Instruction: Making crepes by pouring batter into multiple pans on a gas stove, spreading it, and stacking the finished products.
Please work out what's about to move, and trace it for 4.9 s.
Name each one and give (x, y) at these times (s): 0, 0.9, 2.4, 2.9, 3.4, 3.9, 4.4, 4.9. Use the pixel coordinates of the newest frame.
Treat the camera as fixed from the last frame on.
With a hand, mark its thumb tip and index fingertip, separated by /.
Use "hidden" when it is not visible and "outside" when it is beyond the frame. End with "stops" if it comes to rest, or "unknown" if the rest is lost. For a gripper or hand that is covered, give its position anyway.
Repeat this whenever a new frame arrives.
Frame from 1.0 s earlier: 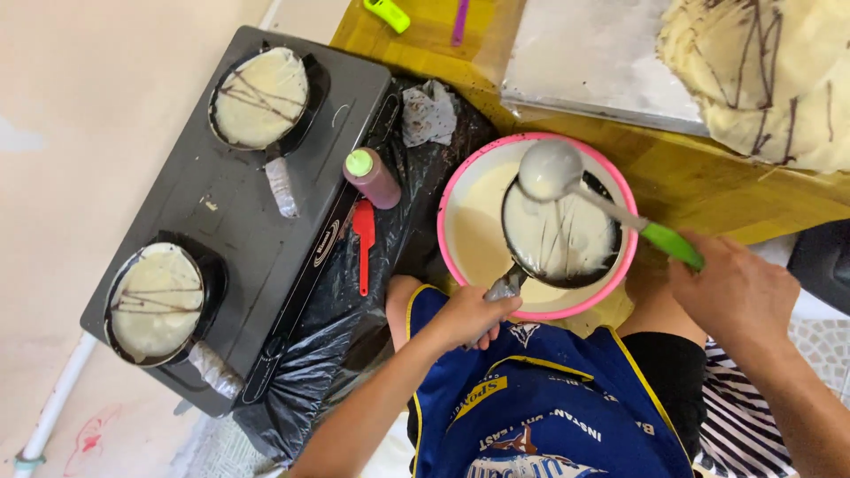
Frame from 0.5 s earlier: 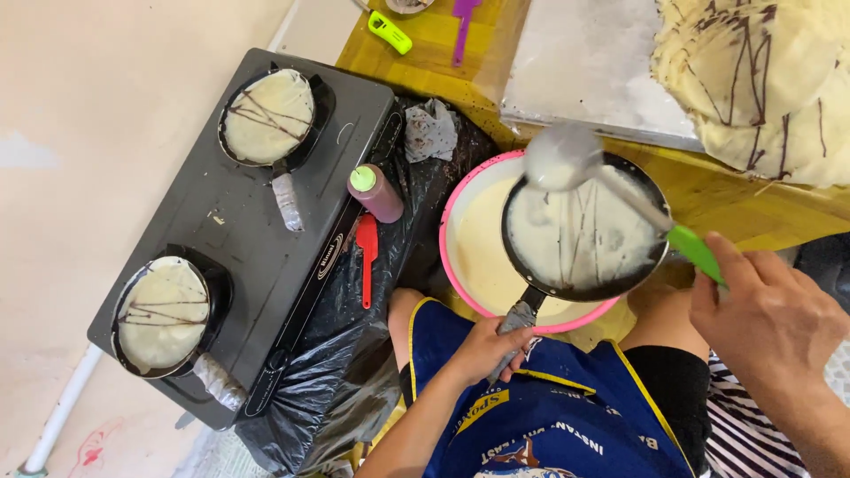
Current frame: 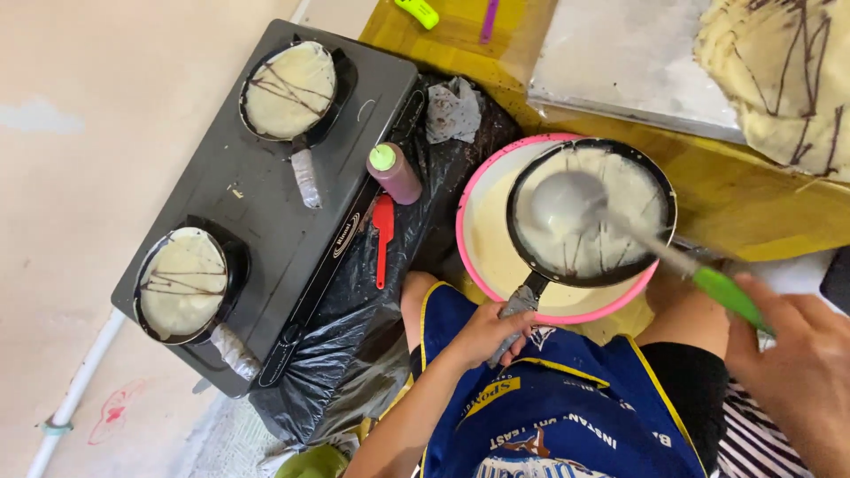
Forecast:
black frying pan with wrapped handle: (590, 214) (541, 215) hidden hidden (505, 180) outside (170, 294) (178, 273)
metal ladle with green handle: (647, 243) (601, 290) (606, 300) stops
black frying pan with wrapped handle: (182, 287) (182, 287) (182, 287) (182, 287) (182, 287) (177, 291) (331, 153) (761, 83)
crepe with chocolate stripes: (182, 283) (182, 283) (182, 283) (182, 283) (182, 283) (176, 289) (340, 143) (754, 88)
left hand: (535, 313)/(526, 332) (471, 286)/(443, 301) unknown
right hand: (738, 301)/(740, 272) (623, 313)/(626, 313) unknown

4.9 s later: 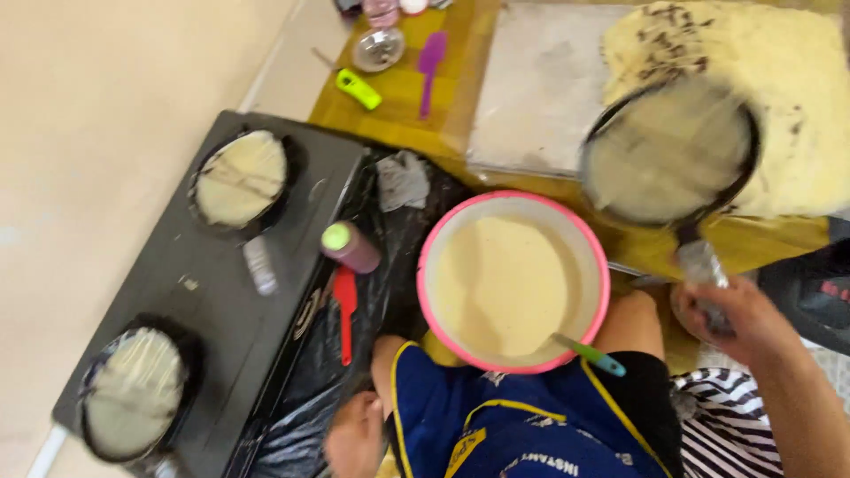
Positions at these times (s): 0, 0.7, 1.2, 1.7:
black frying pan with wrapped handle: (671, 151) (734, 82) (514, 102) (344, 222)
crepe with chocolate stripes: (668, 151) (710, 133) (671, 125) (671, 125)
left hand: (362, 413)/(353, 392) (401, 374)/(392, 379) (580, 242)/(559, 227) (399, 358)/(395, 360)
right hand: (691, 292)/(684, 297) (786, 208)/(813, 154) (569, 227)/(544, 252) (458, 302)/(467, 256)

